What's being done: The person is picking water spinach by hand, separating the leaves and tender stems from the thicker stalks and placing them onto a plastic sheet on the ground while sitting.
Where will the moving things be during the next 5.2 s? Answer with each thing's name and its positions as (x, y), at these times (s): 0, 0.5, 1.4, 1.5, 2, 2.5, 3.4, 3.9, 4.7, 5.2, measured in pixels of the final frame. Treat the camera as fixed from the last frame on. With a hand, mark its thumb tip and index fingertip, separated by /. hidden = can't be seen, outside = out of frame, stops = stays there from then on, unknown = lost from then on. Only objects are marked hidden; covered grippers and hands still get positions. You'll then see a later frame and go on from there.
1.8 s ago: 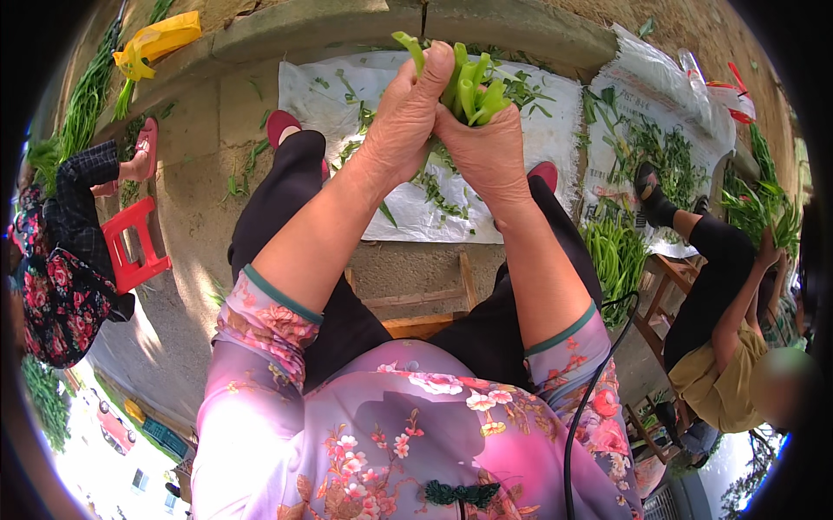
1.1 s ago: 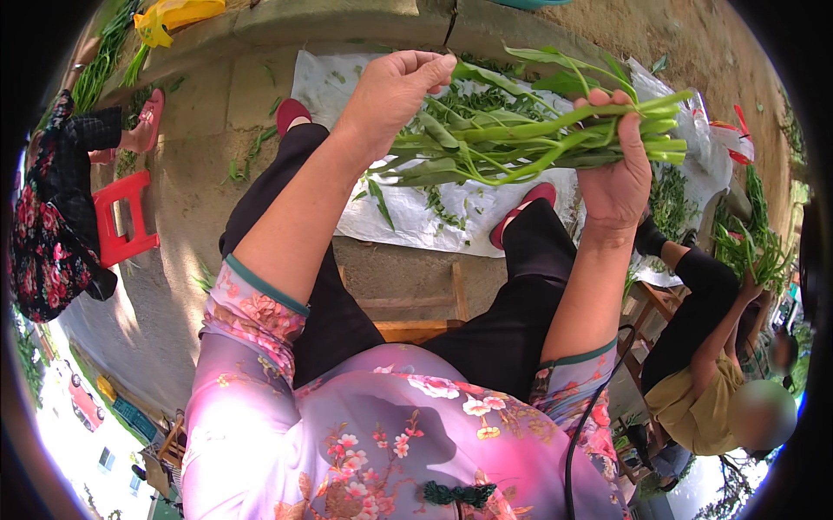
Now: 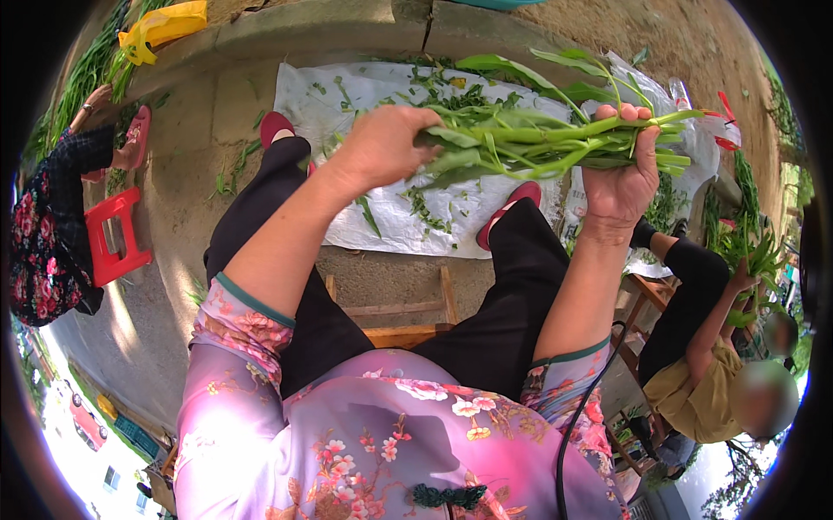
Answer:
bunch of water spinach: (540, 140) (525, 131) (540, 143) (526, 142) (494, 147) (490, 146) (474, 163) (460, 157) (493, 159) (479, 157)
left hand: (431, 149)/(435, 133) (332, 91)/(342, 71) (429, 101)/(428, 85) (462, 110)/(456, 97) (468, 106)/(463, 100) (477, 127)/(470, 122) (507, 190)/(489, 158) (493, 165)/(492, 151) (434, 80)/(426, 77) (460, 91)/(454, 82)
right hand: (656, 133)/(645, 115) (671, 146)/(661, 124) (614, 110)/(594, 94) (585, 102)/(564, 89) (511, 107)/(501, 85) (505, 106)/(499, 88) (511, 102)/(484, 95) (518, 103)/(484, 98) (496, 107)/(479, 100) (458, 122)/(450, 124)

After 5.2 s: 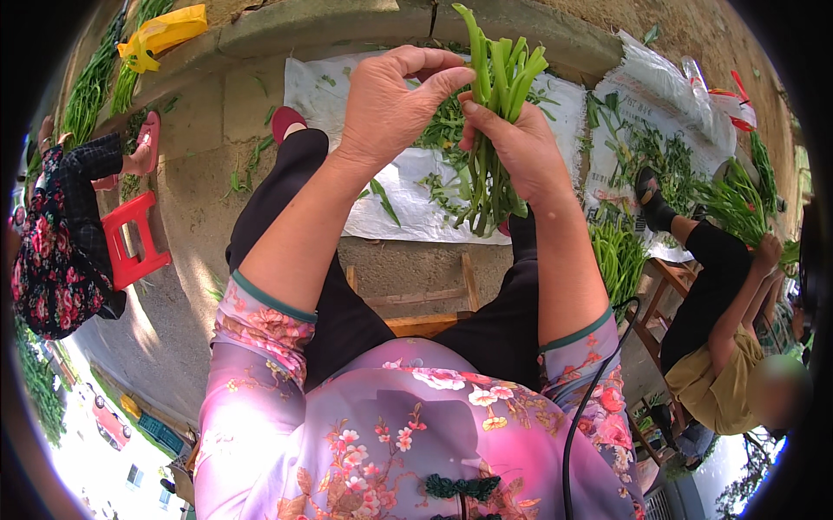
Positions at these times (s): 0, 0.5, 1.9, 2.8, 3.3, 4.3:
bunch of water spinach: (492, 140) (491, 126) (488, 150) (496, 172) (504, 175) (524, 135)
left hand: (468, 74)/(461, 65) (465, 82)/(457, 80) (449, 92)/(445, 97) (423, 79)/(416, 83) (430, 82)/(416, 85) (414, 49)/(410, 43)
right hand: (468, 106)/(461, 108) (464, 112)/(462, 111) (456, 124)/(450, 121) (568, 103)/(530, 98) (586, 113)/(543, 103) (492, 114)/(486, 114)

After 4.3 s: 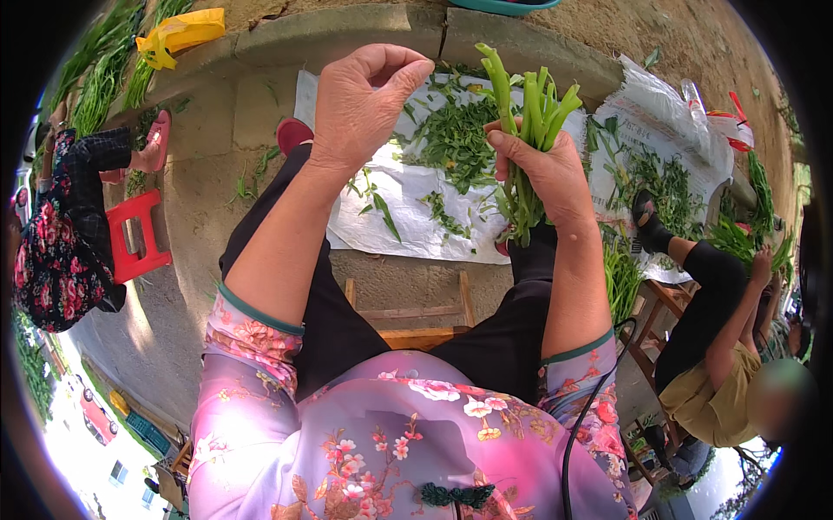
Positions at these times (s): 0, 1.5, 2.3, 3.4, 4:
bunch of water spinach: (525, 156) (508, 135) (453, 141) (392, 111) (395, 140)
left hand: (426, 71)/(422, 64) (494, 166)/(483, 110) (412, 78)/(443, 69) (274, 31)/(309, 20) (276, 62)/(293, 71)
right hand: (495, 135)/(489, 134) (485, 145)/(503, 127) (451, 162)/(465, 127) (548, 114)/(538, 113) (571, 125)/(559, 111)

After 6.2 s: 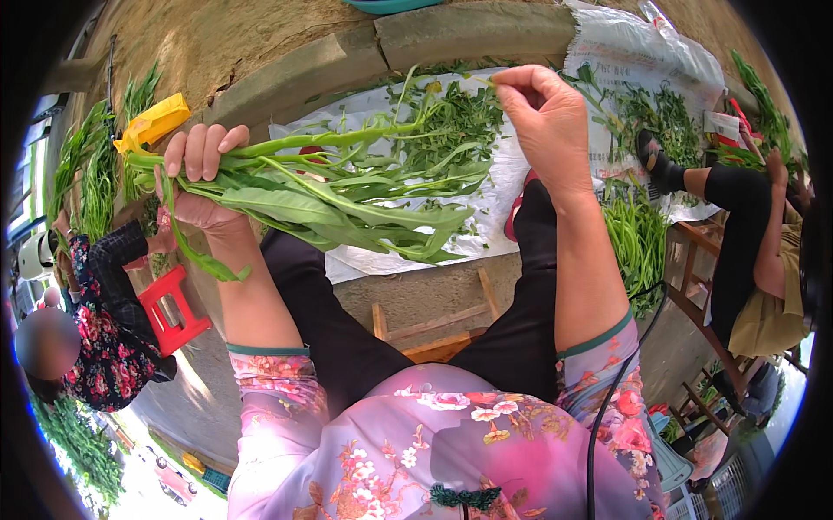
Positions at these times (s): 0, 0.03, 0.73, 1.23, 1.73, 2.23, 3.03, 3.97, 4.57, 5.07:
right hand: (509, 89)/(503, 82) (518, 87)/(508, 77) (422, 150)/(413, 152) (414, 156)/(402, 124) (392, 168)/(379, 163) (469, 116)/(470, 113) (429, 136)/(426, 130) (486, 105)/(488, 105) (516, 89)/(507, 83) (433, 128)/(426, 120)

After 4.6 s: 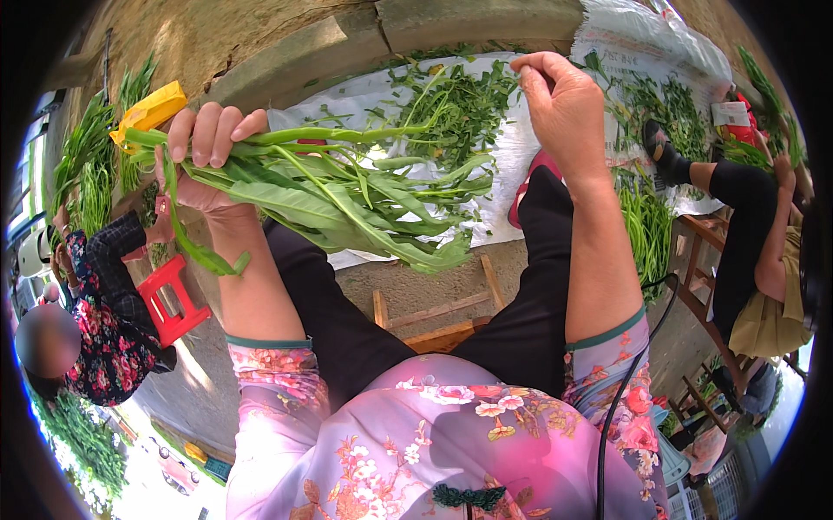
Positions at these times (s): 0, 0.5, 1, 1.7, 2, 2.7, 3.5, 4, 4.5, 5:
bunch of water spinach: (310, 187) (313, 184) (312, 185) (318, 186) (316, 187) (315, 192) (337, 189) (329, 192) (333, 189) (345, 189)
left hand: (158, 157)/(174, 164) (167, 149)/(185, 157) (170, 144)/(190, 158) (174, 144)/(197, 159) (162, 152)/(184, 163) (161, 166)/(184, 170) (206, 131)/(226, 156) (200, 140)/(222, 160) (225, 134)/(251, 152) (243, 129)/(269, 149)
right hand: (524, 71)/(515, 65) (436, 110)/(429, 102) (417, 128)/(410, 122) (426, 140)/(429, 141) (443, 126)/(446, 129) (457, 93)/(451, 92) (404, 136)/(400, 140) (464, 93)/(449, 78) (386, 146)/(383, 141) (402, 140)/(403, 142)

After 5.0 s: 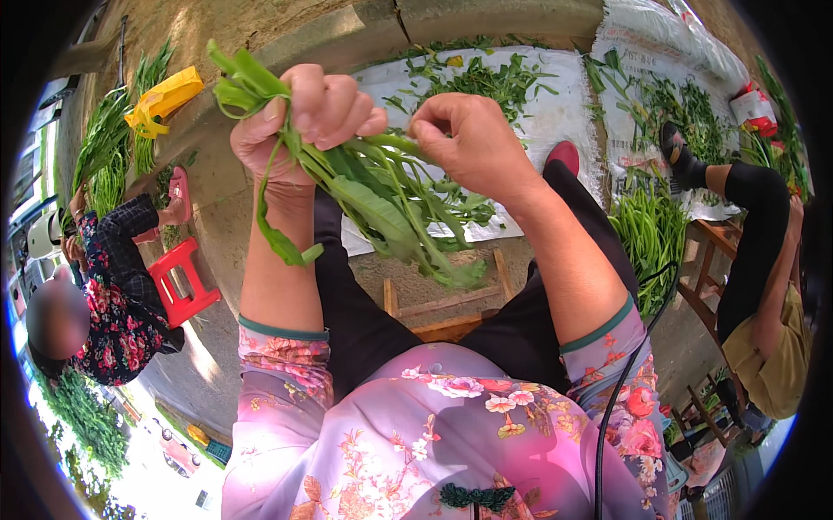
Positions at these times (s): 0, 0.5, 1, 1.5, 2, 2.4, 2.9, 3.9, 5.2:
bunch of water spinach: (362, 172) (339, 168) (337, 163) (351, 159) (354, 158) (355, 158) (376, 135) (346, 91) (406, 125)
left hand: (262, 107)/(287, 128) (208, 111)/(230, 124) (212, 105)/(226, 117) (232, 91)/(258, 106) (247, 91)/(278, 103) (252, 85)/(281, 98) (289, 43)/(307, 55) (230, 75)/(248, 86) (385, 73)/(391, 45)
right hand: (420, 126)/(421, 129) (486, 72)/(478, 64) (434, 107)/(432, 105) (415, 126)/(419, 124) (416, 129)/(422, 126) (422, 129)/(432, 129) (453, 105)/(465, 111) (488, 72)/(483, 62) (403, 162)/(425, 85)

